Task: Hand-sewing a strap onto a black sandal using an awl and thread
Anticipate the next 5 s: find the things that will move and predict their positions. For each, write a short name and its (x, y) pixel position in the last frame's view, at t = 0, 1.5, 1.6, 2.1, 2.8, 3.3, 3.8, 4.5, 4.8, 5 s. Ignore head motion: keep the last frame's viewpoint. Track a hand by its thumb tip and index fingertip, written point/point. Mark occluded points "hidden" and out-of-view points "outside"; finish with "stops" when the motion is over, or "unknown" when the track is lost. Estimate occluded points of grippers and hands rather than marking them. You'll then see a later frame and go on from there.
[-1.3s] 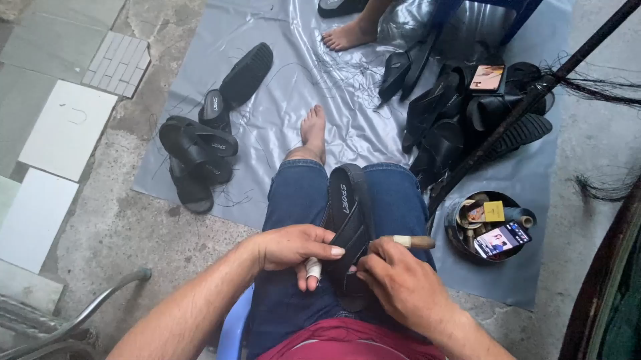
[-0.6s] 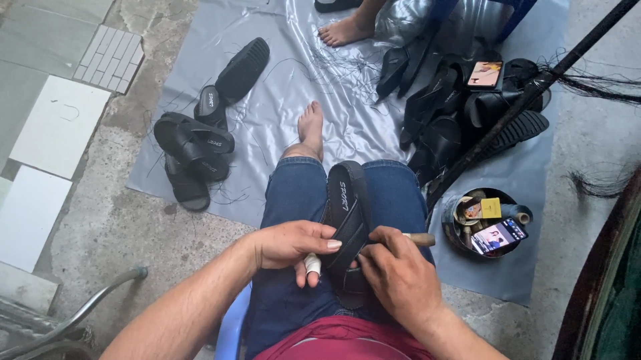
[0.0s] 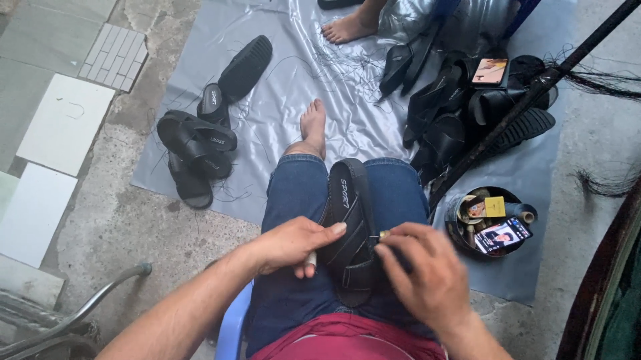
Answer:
black cross-strap sandal: (350, 231) (346, 236) (344, 234) (347, 229) (349, 224) (346, 223) (344, 218) (345, 234) (348, 239) (349, 243)
wooden-handled awl: (387, 236) hidden hidden hidden hidden hidden hidden hidden (416, 254) (411, 253)
left hand: (345, 227)/(333, 256) (313, 243)/(321, 233) (310, 245)/(316, 238) (322, 220)/(327, 225) (323, 239)/(320, 223) (335, 240)/(323, 229) (336, 241)/(336, 230) (326, 221)/(335, 218) (357, 279)/(334, 209) (353, 265)/(335, 213)
right hand: (377, 248)/(385, 240) (375, 253)/(370, 235) (375, 255)/(367, 233) (373, 254)/(367, 237) (374, 255)/(369, 234) (370, 253)/(349, 227) (377, 256)/(359, 223) (434, 265)/(400, 228) (391, 260)/(393, 230) (387, 251)/(386, 254)

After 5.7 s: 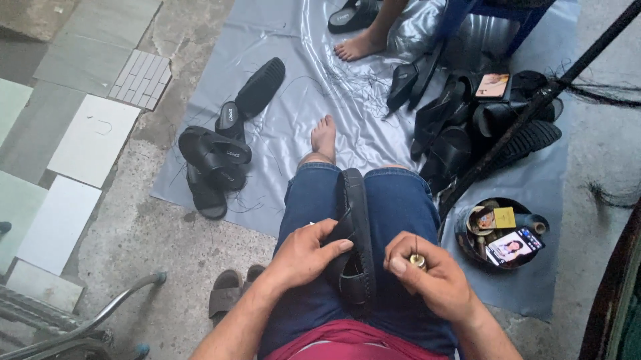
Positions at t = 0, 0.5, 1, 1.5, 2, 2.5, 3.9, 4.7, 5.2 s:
wooden-handled awl: (417, 261) (415, 267) (402, 281) (354, 267) (354, 271) (354, 274) (404, 250) (403, 258) (404, 259)
left hand: (348, 244)/(338, 247) (348, 243)/(336, 250) (342, 254)/(343, 226) (338, 245)/(343, 222) (340, 246)/(347, 238) (342, 246)/(348, 236) (321, 253)/(331, 241) (238, 193)/(253, 195) (322, 248)/(334, 239)
right hand: (394, 263)/(394, 272) (390, 269)/(394, 284) (377, 281)/(365, 278) (364, 264)/(374, 264) (398, 258)/(390, 255) (371, 270)/(372, 271) (383, 243)/(385, 237) (383, 249)/(382, 247) (381, 254)/(376, 248)

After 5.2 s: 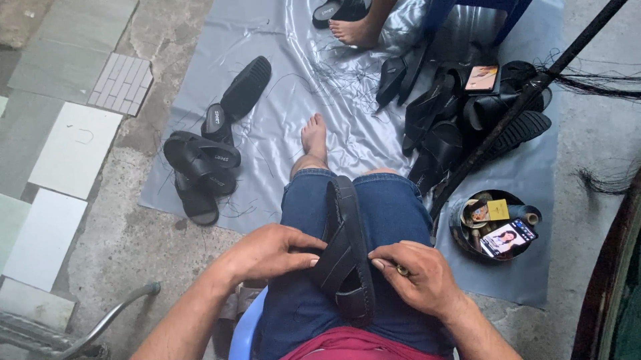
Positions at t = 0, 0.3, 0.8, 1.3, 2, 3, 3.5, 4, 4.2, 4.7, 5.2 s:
black cross-strap sandal: (346, 250) (342, 249) (352, 245) (363, 246) (344, 231) (351, 222) (349, 224) (380, 220) (373, 223) (345, 240) (347, 243)
wooden-handled awl: (401, 268) (398, 270) hidden hidden hidden hidden hidden hidden (422, 263) (395, 257) (369, 251)
left hand: (316, 261)/(328, 249) (326, 239)/(335, 229) (202, 247)/(223, 220) (308, 245)/(327, 223) (339, 106)/(339, 112) (354, 106)/(338, 112) (358, 105)/(337, 114) (345, 245)/(345, 247) (346, 236)/(353, 234) (342, 257)/(335, 253) (340, 252)/(336, 251)
right hand: (377, 264)/(372, 258) (372, 266)/(367, 260) (377, 266)/(374, 261) (388, 266)/(384, 265) (411, 235)/(401, 242) (423, 230)/(404, 232) (414, 228)/(407, 235) (414, 244)/(407, 240) (398, 257)/(393, 250) (379, 297)/(370, 267) (389, 260)/(366, 249)

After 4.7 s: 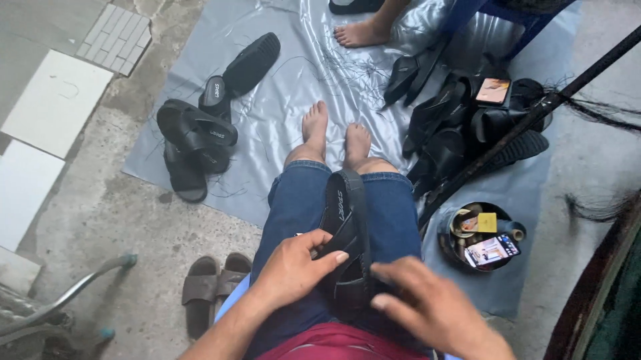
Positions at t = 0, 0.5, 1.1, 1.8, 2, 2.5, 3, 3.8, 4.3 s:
wooden-handled awl: (397, 263) (371, 254) (368, 251) hidden hidden hidden hidden hidden hidden
left hand: (343, 257)/(335, 251) (341, 251)/(335, 249) (343, 250)/(335, 254) (361, 261)/(334, 269) (360, 262)/(335, 272) (304, 252)/(308, 250) (314, 236)/(323, 237) (337, 253)/(344, 236) (335, 240)/(341, 231)
right hand: (378, 303)/(370, 270) (392, 267)/(369, 252) (391, 263)/(366, 248) (382, 263)/(372, 258) (373, 261)/(381, 257) (369, 269)/(364, 251) (379, 265)/(369, 248) (381, 269)/(370, 247) (412, 281)/(384, 248)

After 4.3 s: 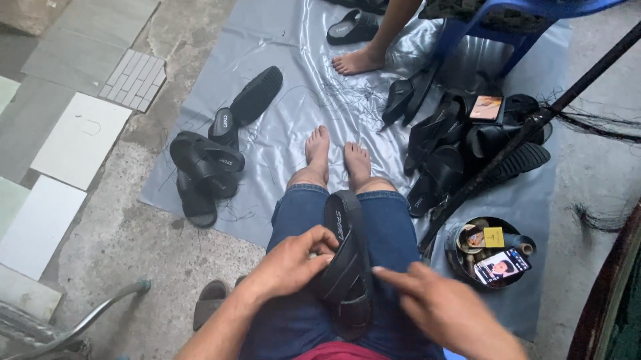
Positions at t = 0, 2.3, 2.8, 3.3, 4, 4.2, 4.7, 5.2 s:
wooden-handled awl: hidden (385, 269) (387, 271) (397, 273) (394, 274) (394, 272) (387, 278) (378, 270)
left hand: (329, 257)/(335, 248) (200, 211)/(235, 208) (231, 216)/(221, 197) (312, 273)/(317, 266) (316, 266)/(344, 253) (325, 264)/(346, 255) (322, 256)/(336, 247) (308, 271)/(309, 245)
right hand: (407, 295)/(379, 264) (362, 268)/(363, 267) (366, 265)/(365, 263) (376, 268)/(374, 267) (371, 268)/(368, 266) (368, 269)/(365, 264) (363, 273)/(362, 267) (399, 281)/(374, 266)

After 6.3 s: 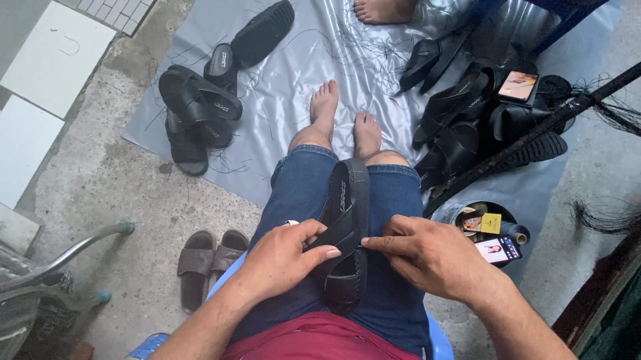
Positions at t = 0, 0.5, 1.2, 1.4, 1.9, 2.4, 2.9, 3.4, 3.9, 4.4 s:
left hand: (337, 251)/(324, 239) (337, 253)/(320, 248) (364, 287)/(357, 273) (351, 282)/(357, 267) (344, 269)/(346, 270) (348, 281)/(352, 268) (343, 280)/(348, 270) (347, 281)/(351, 271) (324, 271)/(325, 257) (303, 245)/(308, 249)
right hand: (389, 254)/(362, 241) (381, 261)/(363, 242) (392, 262)/(372, 249) (386, 259)/(369, 252) (373, 260)/(359, 251) (396, 270)/(373, 249) (378, 263)/(363, 254) (370, 262)/(359, 253) (365, 262)/(357, 248) (371, 260)/(358, 245)

